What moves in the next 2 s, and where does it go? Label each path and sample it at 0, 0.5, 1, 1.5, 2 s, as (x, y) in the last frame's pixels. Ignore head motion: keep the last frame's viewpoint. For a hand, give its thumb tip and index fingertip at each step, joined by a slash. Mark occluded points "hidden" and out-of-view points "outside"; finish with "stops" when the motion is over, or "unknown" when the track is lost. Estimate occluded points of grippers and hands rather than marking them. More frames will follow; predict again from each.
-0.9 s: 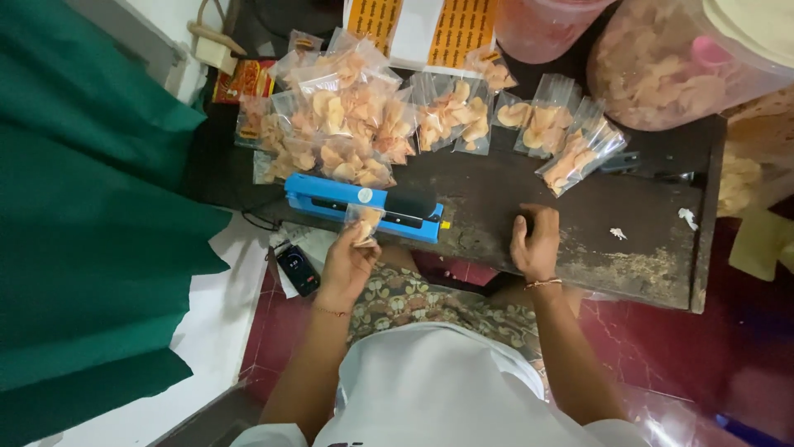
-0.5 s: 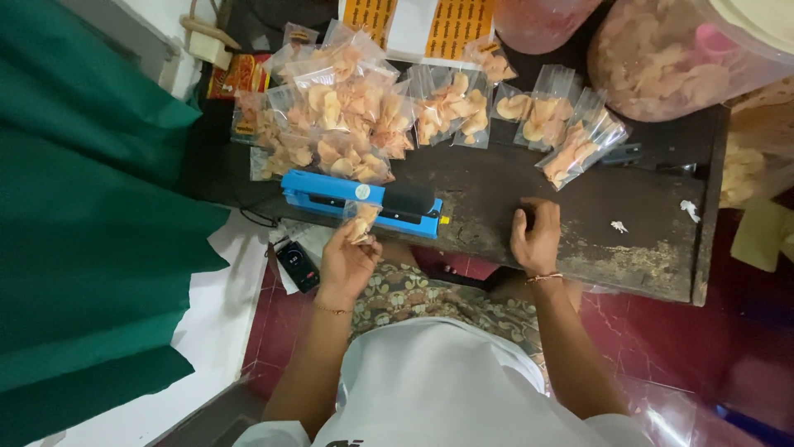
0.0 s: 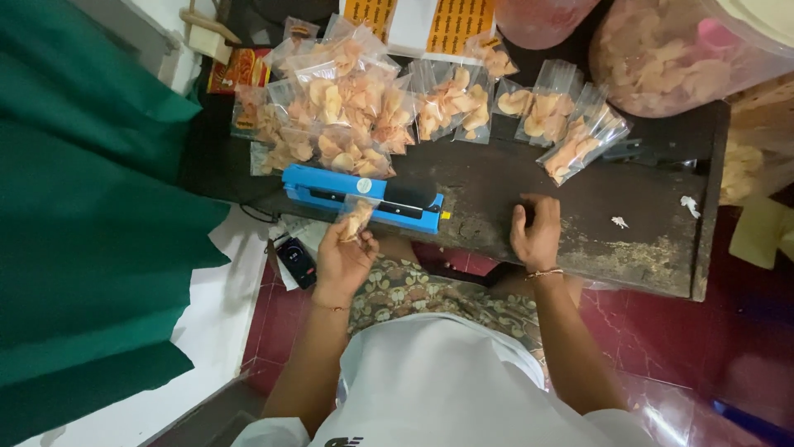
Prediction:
small clear bag of chips: (356, 219) (399, 245) (434, 268) (434, 265) (440, 265)
left hand: (347, 220)/(352, 223) (395, 259)/(392, 244) (428, 284)/(438, 259) (430, 280)/(440, 256) (433, 282)/(443, 253)
right hand: (521, 205)/(522, 197) (508, 215)/(503, 209) (462, 247)/(460, 244) (464, 262)/(461, 244) (473, 269)/(467, 241)

